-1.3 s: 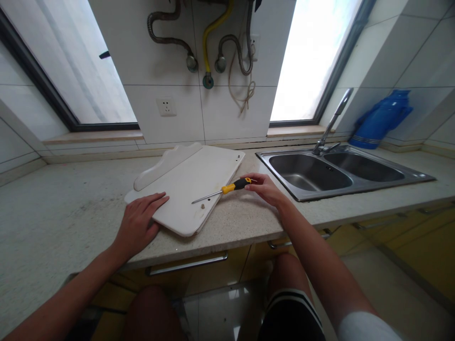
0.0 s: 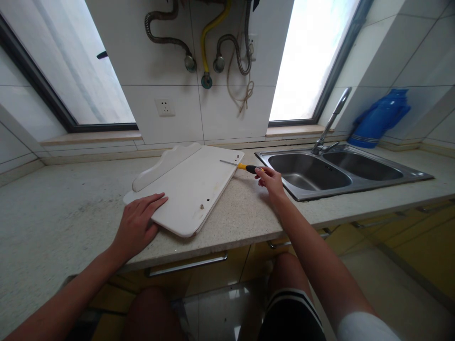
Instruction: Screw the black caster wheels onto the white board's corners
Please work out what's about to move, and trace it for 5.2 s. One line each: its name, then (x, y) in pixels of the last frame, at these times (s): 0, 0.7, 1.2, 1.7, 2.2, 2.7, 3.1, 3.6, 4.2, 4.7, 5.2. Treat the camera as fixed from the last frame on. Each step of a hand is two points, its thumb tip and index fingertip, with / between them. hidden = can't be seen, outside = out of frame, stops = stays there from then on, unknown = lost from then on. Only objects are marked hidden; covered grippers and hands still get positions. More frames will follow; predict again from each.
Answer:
yellow and black screwdriver: (245, 167) (229, 191) (251, 166) (254, 164) (253, 164) (253, 164) (249, 166) (240, 177) (216, 169) (206, 188) (209, 187)
right hand: (254, 168)/(255, 170) (244, 188)/(240, 182) (260, 165)/(264, 171) (264, 165)/(266, 170) (266, 166)/(265, 169) (265, 166)/(264, 167) (263, 164)/(262, 168) (256, 163)/(252, 164) (213, 149)/(218, 150) (191, 176)/(206, 175) (198, 174)/(213, 176)

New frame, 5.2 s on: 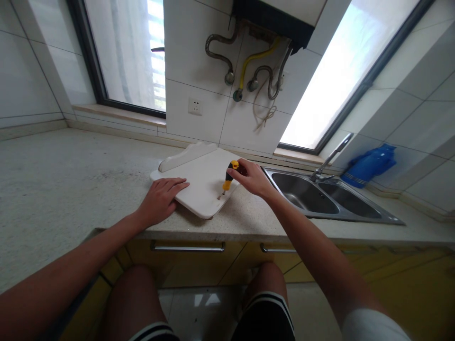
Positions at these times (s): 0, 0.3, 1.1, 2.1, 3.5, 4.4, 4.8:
white board with scalloped rail: (203, 176) (203, 176) (219, 177) (238, 181) (190, 179) (186, 175) (185, 174)
yellow and black screwdriver: (227, 183) (227, 183) (243, 182) (243, 182) (228, 170) (234, 190) (233, 192)
left hand: (175, 199)/(190, 185) (176, 198)/(190, 184) (207, 204)/(212, 190) (242, 212)/(239, 198) (203, 213)/(198, 200) (194, 210)/(191, 196) (194, 210)/(191, 195)
right hand: (227, 170)/(236, 174) (232, 166)/(234, 171) (279, 195)/(270, 199) (291, 195)/(279, 201) (227, 161)/(230, 168) (233, 192)/(231, 188) (234, 192)/(230, 190)

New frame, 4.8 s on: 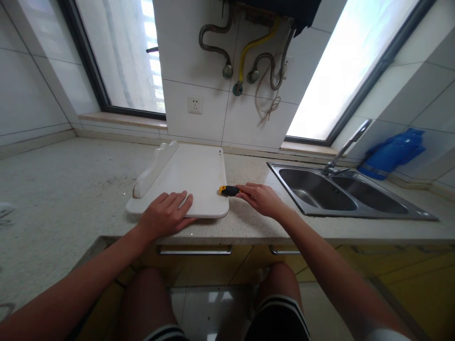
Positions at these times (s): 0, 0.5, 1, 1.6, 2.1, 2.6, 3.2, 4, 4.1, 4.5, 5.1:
right hand: (237, 194)/(234, 191) (236, 196)/(235, 194) (236, 195)/(236, 197) (241, 192)/(234, 184) (246, 194)/(234, 188) (242, 197)/(235, 188) (242, 192)/(235, 190) (238, 190)/(237, 195) (238, 191)/(237, 195) (239, 195)/(238, 195) (235, 200)/(238, 195)

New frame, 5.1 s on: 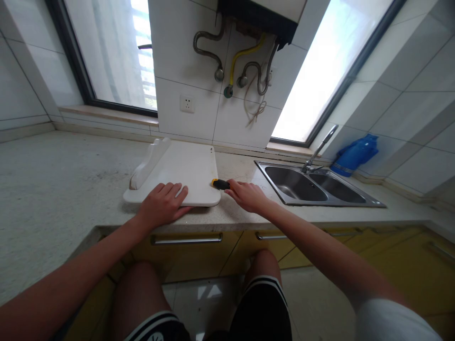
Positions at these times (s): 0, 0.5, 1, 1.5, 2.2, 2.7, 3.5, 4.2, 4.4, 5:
white board with scalloped rail: (178, 171) (181, 171) (201, 174) (188, 177) (227, 176) (241, 170) (169, 166) (136, 165) (145, 166) (172, 169)
yellow and black screwdriver: (230, 186) (236, 189) (248, 179) (258, 180) (284, 197) (285, 197) (282, 197) stops
left hand: (191, 203)/(186, 189) (195, 202)/(190, 190) (223, 199)/(214, 193) (194, 212)/(193, 199) (217, 196)/(231, 190) (234, 185)/(246, 180) (144, 190)/(168, 176) (123, 198)/(146, 174) (132, 198)/(155, 175) (152, 200)/(177, 182)
right hand: (226, 191)/(229, 187) (262, 200)/(267, 184) (250, 184)/(249, 179) (260, 184)/(259, 183) (283, 199)/(280, 198) (284, 200)/(281, 198) (280, 199)/(280, 200) stops

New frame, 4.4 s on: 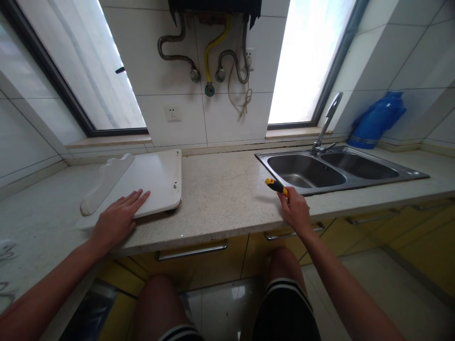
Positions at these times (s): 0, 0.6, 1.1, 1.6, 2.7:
white board with scalloped rail: (135, 186) (161, 184) (205, 179) (228, 173) (222, 179)
left hand: (128, 219)/(148, 192) (146, 219)/(169, 195) (190, 207)/(210, 190) (213, 198)/(232, 183) (200, 204)/(217, 188)

